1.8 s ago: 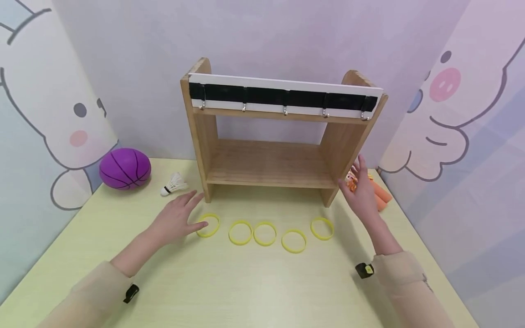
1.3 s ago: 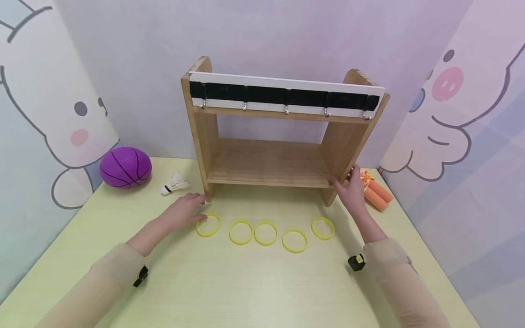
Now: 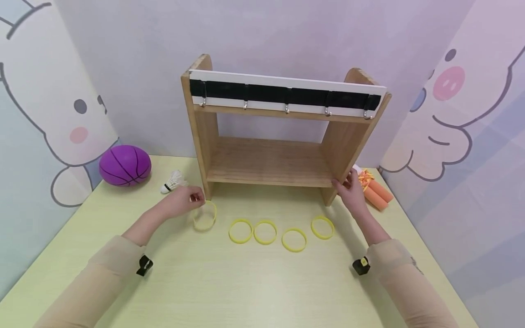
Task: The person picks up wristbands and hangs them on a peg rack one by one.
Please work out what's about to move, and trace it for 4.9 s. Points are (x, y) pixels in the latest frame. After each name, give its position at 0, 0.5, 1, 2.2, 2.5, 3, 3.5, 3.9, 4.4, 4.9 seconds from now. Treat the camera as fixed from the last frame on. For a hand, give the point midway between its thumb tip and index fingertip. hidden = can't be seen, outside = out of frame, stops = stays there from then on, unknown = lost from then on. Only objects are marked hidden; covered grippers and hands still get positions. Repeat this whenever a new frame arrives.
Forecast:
yellow wristband: (204, 216) (205, 201) (204, 173) (207, 118) stops
left hand: (200, 206) (199, 192) (196, 163) (187, 108) (187, 110) (188, 117) (219, 163) (236, 196) (241, 220) (241, 223)

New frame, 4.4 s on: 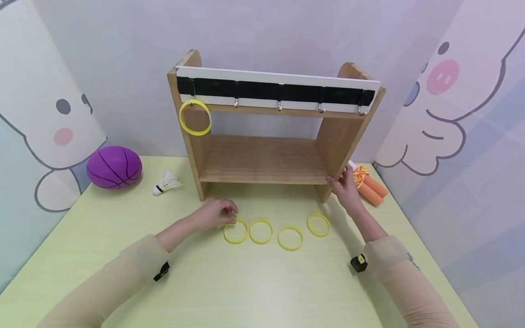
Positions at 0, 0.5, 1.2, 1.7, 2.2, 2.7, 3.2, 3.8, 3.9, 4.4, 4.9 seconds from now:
yellow wristband: (235, 231) (235, 231) (236, 229) (236, 222) (238, 207) (238, 175) (235, 145) (235, 116) (235, 114) (235, 118) (236, 120)
left hand: (235, 220) (235, 224) (238, 220) (237, 213) (234, 199) (225, 166) (214, 136) (213, 114) (214, 114) (217, 120) (220, 139)

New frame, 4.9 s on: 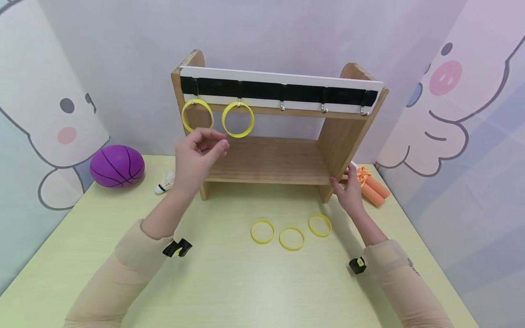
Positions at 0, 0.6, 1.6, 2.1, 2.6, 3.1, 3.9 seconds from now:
yellow wristband: (262, 231) (262, 231) (263, 230) (263, 232) (262, 233) (258, 234) (267, 222)
left hand: (223, 139) (242, 185) (258, 225) (258, 227) (260, 224) (262, 221) (261, 211)

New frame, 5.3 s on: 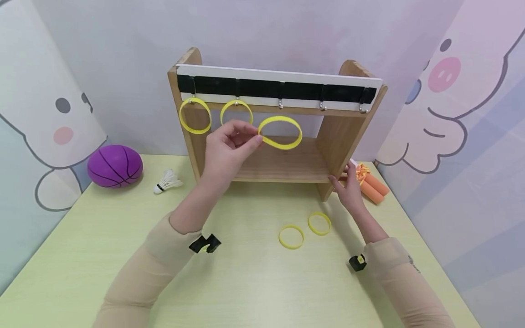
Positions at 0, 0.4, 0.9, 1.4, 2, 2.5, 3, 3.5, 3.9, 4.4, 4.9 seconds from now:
yellow wristband: (281, 132) (278, 116) (277, 118) stops
yellow wristband: (291, 237) (291, 237) (291, 237) (291, 237) (291, 237) (291, 237) (291, 237) (291, 237) (291, 238) (287, 234) (286, 224)
left hand: (259, 134) (259, 123) (262, 127) (260, 138) (273, 170) (283, 206) (280, 234) (281, 240) (280, 242) (278, 235) (277, 227)

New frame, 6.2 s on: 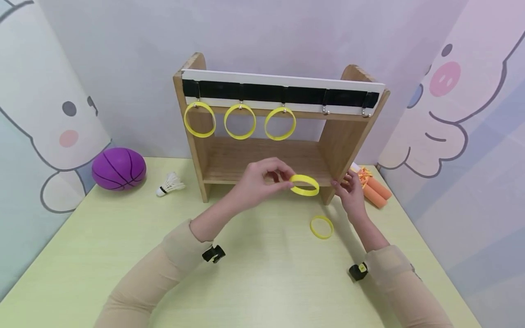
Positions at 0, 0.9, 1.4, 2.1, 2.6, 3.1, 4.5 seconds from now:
yellow wristband: (304, 185) (328, 124) (322, 121) stops
left hand: (295, 183) (315, 130) (313, 128) (310, 144) (310, 173) (314, 206) (312, 236)

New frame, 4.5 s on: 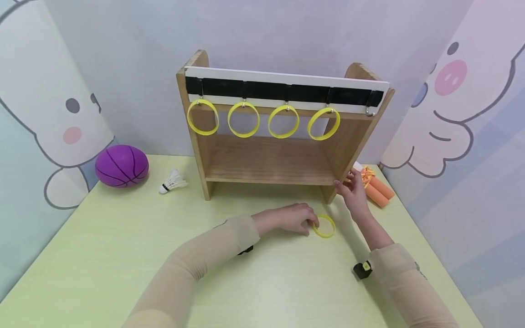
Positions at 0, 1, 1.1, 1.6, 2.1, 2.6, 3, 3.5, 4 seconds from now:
yellow wristband: (324, 226) (317, 229) (316, 229) (309, 216) (317, 206) (330, 176) (348, 155) (364, 133) (365, 126)
left hand: (314, 235) (310, 231) (309, 229) (309, 218) (315, 205) (325, 172) (338, 154) (351, 138) (357, 132)

